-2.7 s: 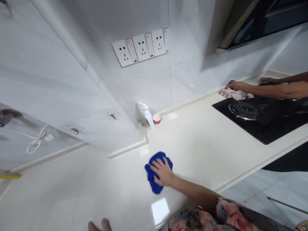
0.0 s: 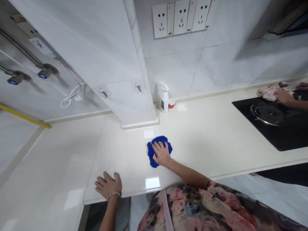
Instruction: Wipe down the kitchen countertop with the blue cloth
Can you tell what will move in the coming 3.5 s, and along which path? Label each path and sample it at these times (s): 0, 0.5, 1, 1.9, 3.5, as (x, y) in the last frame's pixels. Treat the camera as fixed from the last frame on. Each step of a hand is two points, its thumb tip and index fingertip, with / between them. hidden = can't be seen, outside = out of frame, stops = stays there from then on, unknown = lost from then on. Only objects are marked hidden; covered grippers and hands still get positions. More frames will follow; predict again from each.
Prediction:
blue cloth: (159, 151) (201, 167) (191, 174) (154, 176) (140, 181)
left hand: (114, 173)/(104, 174) (116, 173)/(105, 173) (118, 173)/(106, 173) (117, 176)/(107, 175) (127, 190)/(123, 182)
right hand: (153, 156)/(151, 146) (198, 172)/(194, 160) (185, 177)/(184, 166) (152, 182)/(146, 174) (139, 187)/(133, 179)

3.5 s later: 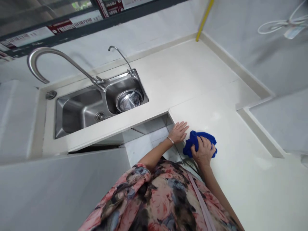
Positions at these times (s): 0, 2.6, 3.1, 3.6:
blue cloth: (200, 144) (174, 127) (135, 125) (129, 132)
left hand: (186, 133)/(188, 126) (139, 180)/(141, 180) unknown
right hand: (194, 144)/(197, 136) (168, 128)/(175, 122) (132, 123)/(135, 118) (124, 134)/(128, 126)

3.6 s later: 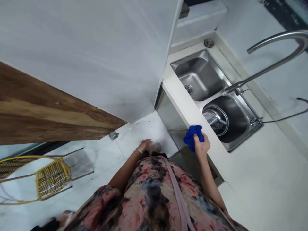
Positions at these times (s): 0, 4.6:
right hand: (193, 134)/(197, 133) (204, 134)/(205, 128)

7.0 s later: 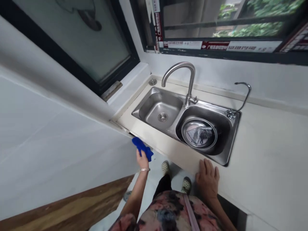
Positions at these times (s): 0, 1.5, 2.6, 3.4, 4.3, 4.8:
blue cloth: (142, 148) hidden outside outside outside outside
right hand: (200, 172)/(201, 161) (200, 170)/(202, 157) outside outside outside outside

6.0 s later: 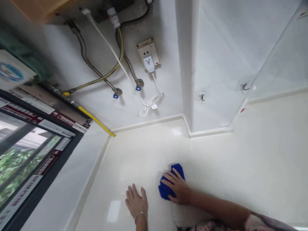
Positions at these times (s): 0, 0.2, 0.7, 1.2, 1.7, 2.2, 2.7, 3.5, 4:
blue cloth: (171, 182) (183, 167) (169, 131) (146, 156) (190, 186) (297, 171) (227, 144) (268, 183) (299, 195)
left hand: (140, 189)/(133, 185) (140, 189)/(133, 186) (141, 192)/(134, 187) (139, 192)/(134, 187) (138, 188)/(133, 183) (140, 184)/(133, 181) (150, 177)/(142, 174) (151, 175)/(143, 172) (152, 175)/(144, 173)
right hand: (170, 196)/(161, 181) (181, 176)/(175, 164) (162, 133)/(164, 126) (142, 166)/(138, 155) (190, 201)/(180, 182) (275, 163)/(285, 155) (213, 143)/(221, 135) (258, 191)/(253, 173) (274, 188)/(290, 179)

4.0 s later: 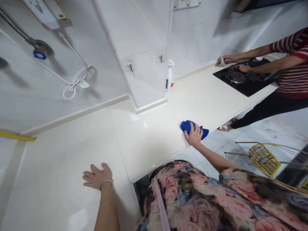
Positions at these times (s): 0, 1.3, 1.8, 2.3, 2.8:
blue cloth: (194, 130) (190, 129) (183, 115) (174, 109) (140, 122)
left hand: (102, 163)/(92, 166) (104, 164)/(93, 167) (112, 160)/(99, 167) stops
right hand: (186, 131)/(191, 123) (182, 130)/(186, 122) (176, 117)/(179, 110) (167, 111)/(170, 104) (135, 129)/(133, 120)

